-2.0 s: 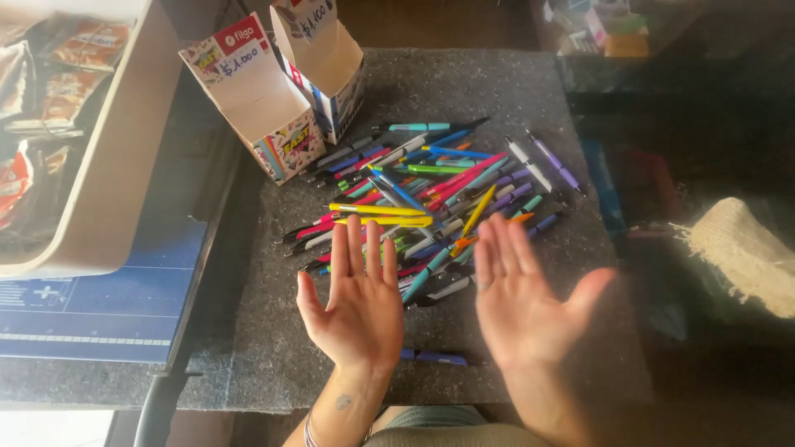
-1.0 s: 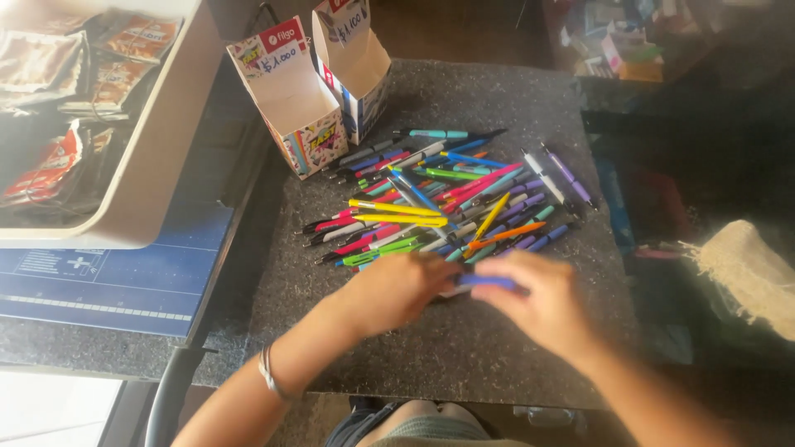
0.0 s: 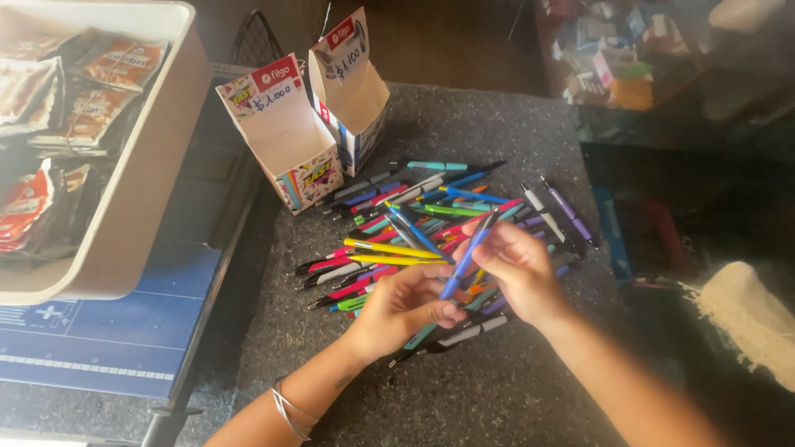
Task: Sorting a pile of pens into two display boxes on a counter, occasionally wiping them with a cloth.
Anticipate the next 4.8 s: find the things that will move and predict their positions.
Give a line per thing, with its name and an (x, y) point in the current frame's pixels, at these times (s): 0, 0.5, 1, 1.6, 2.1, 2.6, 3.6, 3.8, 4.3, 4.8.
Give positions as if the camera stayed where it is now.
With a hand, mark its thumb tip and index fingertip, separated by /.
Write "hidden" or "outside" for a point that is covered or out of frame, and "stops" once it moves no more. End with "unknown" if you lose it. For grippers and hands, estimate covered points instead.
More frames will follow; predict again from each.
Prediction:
blue retractable pen: (468, 256) (467, 254) (469, 246) (466, 230) (472, 231) (466, 231) (474, 278) (462, 280) (468, 244) (441, 230)
left hand: (458, 312)/(460, 277) (448, 303)/(454, 290) (437, 293)/(442, 290) (426, 274)/(449, 288) (432, 287)/(453, 301) (445, 299)/(436, 288) (429, 282)/(396, 318) (413, 276)/(378, 329) (433, 295)/(438, 282) (439, 289)/(447, 310)
right hand: (472, 250)/(465, 227) (474, 252)/(487, 197) (469, 248)/(473, 220) (480, 209)/(494, 168) (481, 215)/(500, 167) (475, 220)/(497, 169) (489, 292)/(498, 276) (493, 288)/(503, 274) (482, 249)/(503, 197) (447, 253)/(438, 215)

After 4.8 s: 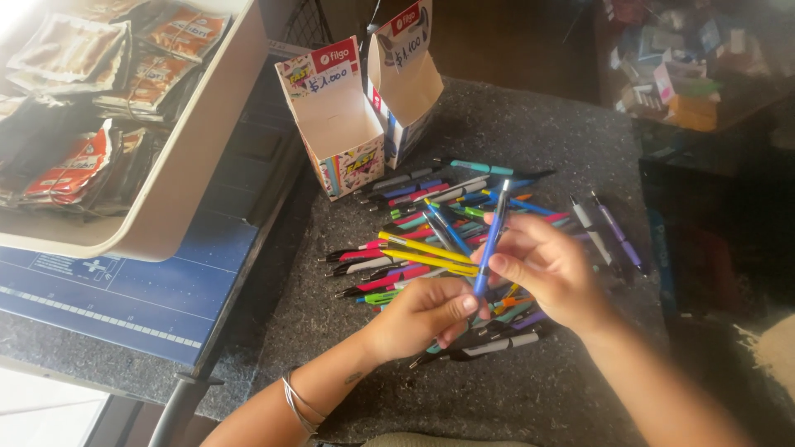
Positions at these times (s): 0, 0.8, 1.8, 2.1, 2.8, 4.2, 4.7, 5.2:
blue retractable pen: (492, 240) (437, 201) (394, 169) (402, 175) (437, 81) (390, 116) stops
white Filgo display box marked $1.100: (405, 84) (405, 84) (422, 84) stops
left hand: (477, 300)/(482, 323) (436, 250)/(436, 242) (405, 223)/(409, 217) (406, 225)/(413, 216) (364, 208)/(358, 181) (361, 211)/(362, 185) (352, 209)/(354, 184) (373, 217)/(379, 202)
right hand: (491, 263)/(485, 222) (452, 195)/(429, 184) (412, 134)/(406, 104) (431, 109)/(418, 101) (435, 76)/(445, 49) (390, 116)/(393, 97) (423, 144)/(423, 109) (452, 234)/(458, 235)

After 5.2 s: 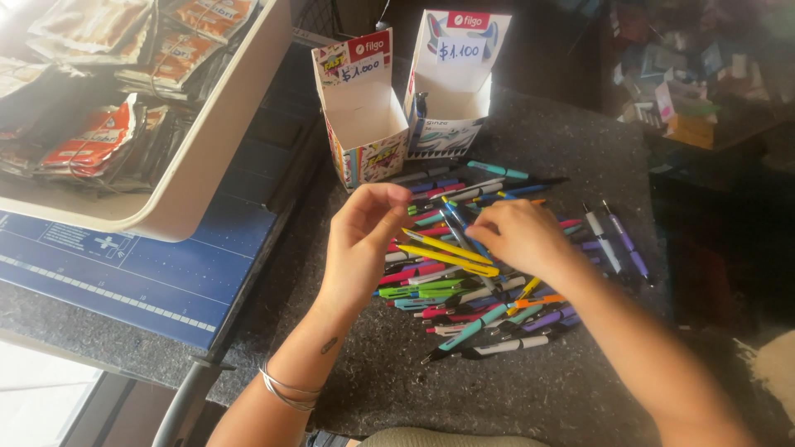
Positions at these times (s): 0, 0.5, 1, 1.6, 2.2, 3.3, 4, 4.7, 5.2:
grey retractable pen: (456, 233) (461, 236) (529, 224) (530, 236) (519, 235) (441, 94) (435, 103) stops
left hand: (403, 209)/(409, 195) (441, 245)/(447, 236) (502, 278)/(510, 274) (502, 283)/(496, 272) (475, 247)/(484, 294) (481, 256)/(457, 306) (487, 266)/(461, 307) (477, 362)/(460, 348) (442, 323)/(440, 333)
right hand: (472, 233)/(476, 233) (461, 254)/(477, 241) (550, 207)/(505, 217) (570, 192)/(534, 241) (489, 260)/(481, 250) (422, 107)/(432, 98) (438, 144)/(439, 98) (484, 201)/(477, 191) (537, 266)/(523, 252)

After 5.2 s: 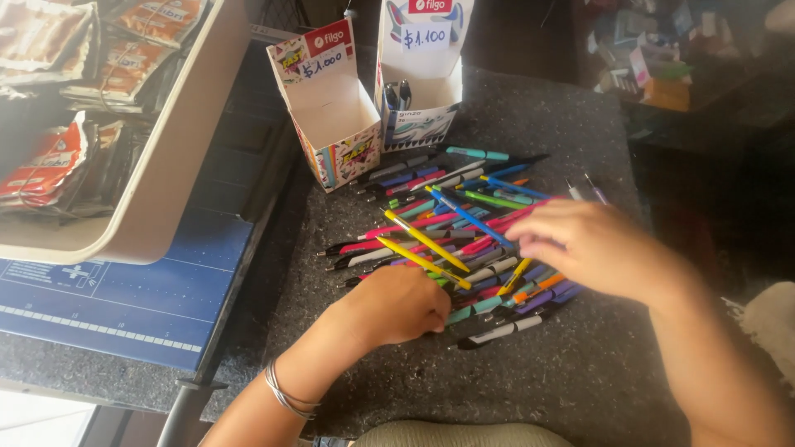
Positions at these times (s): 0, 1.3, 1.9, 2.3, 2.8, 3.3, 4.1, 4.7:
white retractable pen: (502, 332) (528, 231) (510, 215) (515, 222) (532, 251) (522, 235) (533, 287) (522, 270)
cream knitted cloth: (768, 329) (768, 329) (768, 329) (768, 329) (768, 329) (782, 319) (574, 263) (534, 270)
left hand: (434, 320)/(434, 329) (491, 287)/(475, 289) (474, 261)/(461, 250) (482, 267)/(470, 260) (486, 278)/(475, 265) (484, 273)/(470, 266) (492, 311)/(497, 335) (486, 291)/(468, 310)
right hand: (523, 253)/(508, 240) (490, 239)/(487, 266) (526, 223)/(526, 168) (518, 223)/(496, 224) (680, 226)/(553, 242) (752, 336)/(766, 308) (576, 224)/(582, 202) (495, 281)/(508, 238)

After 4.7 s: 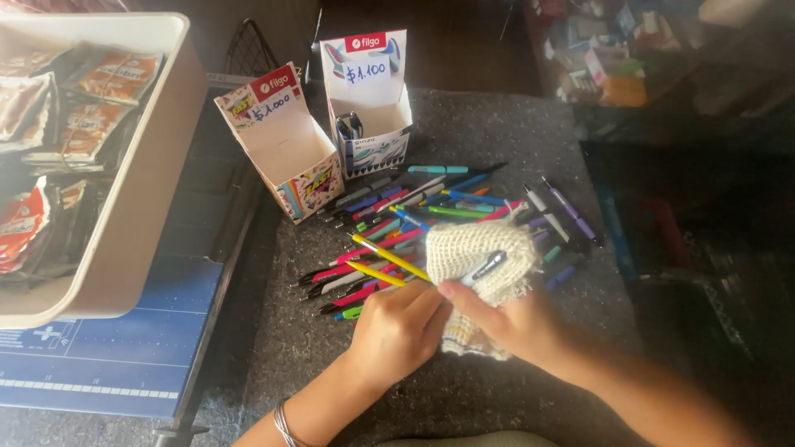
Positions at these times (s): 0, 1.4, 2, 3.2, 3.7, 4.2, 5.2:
white retractable pen: (472, 274) (417, 92) (363, 116) (370, 123) stops
grey retractable pen: hidden hidden hidden hidden (490, 274) (543, 244) (566, 248)
cream knitted cloth: (482, 273) (671, 276) (671, 276) (671, 276) (655, 261) (610, 249) (703, 192)
left hand: (443, 298)/(428, 319) (431, 266)/(447, 275) (431, 273)/(444, 282) (433, 277)/(434, 266) (459, 308)/(457, 301) (511, 312)/(550, 293) (525, 289)/(517, 261)
right hand: (448, 288)/(456, 245) (416, 85)/(426, 43) (372, 130)/(358, 106) (495, 227)/(489, 222) (635, 262)/(657, 234) (589, 225)/(549, 260) (661, 185)/(694, 188)

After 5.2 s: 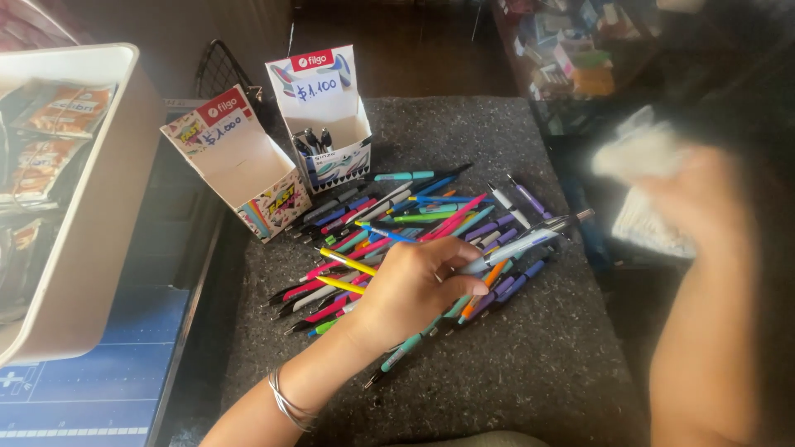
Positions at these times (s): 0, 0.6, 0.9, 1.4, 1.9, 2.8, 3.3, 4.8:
grey retractable pen: (519, 246) (518, 238) (552, 239) (543, 241) (575, 266) (588, 276) (599, 285) (569, 266)
cream knitted cloth: (648, 180) (521, 223) stops
left hand: (484, 289)/(475, 263) (477, 272)/(488, 250) (427, 215)/(451, 243) (467, 256)/(455, 282) (512, 321)/(526, 301) (512, 330)/(523, 311) (517, 335)/(532, 313) (501, 333)/(521, 327)
right hand: (611, 176)/(643, 177) (625, 166)/(570, 221) (641, 169)/(613, 223) (671, 173)/(607, 223) (687, 225)/(664, 249) (684, 247)/(690, 271) (680, 241)/(692, 255) (596, 245)/(573, 256)

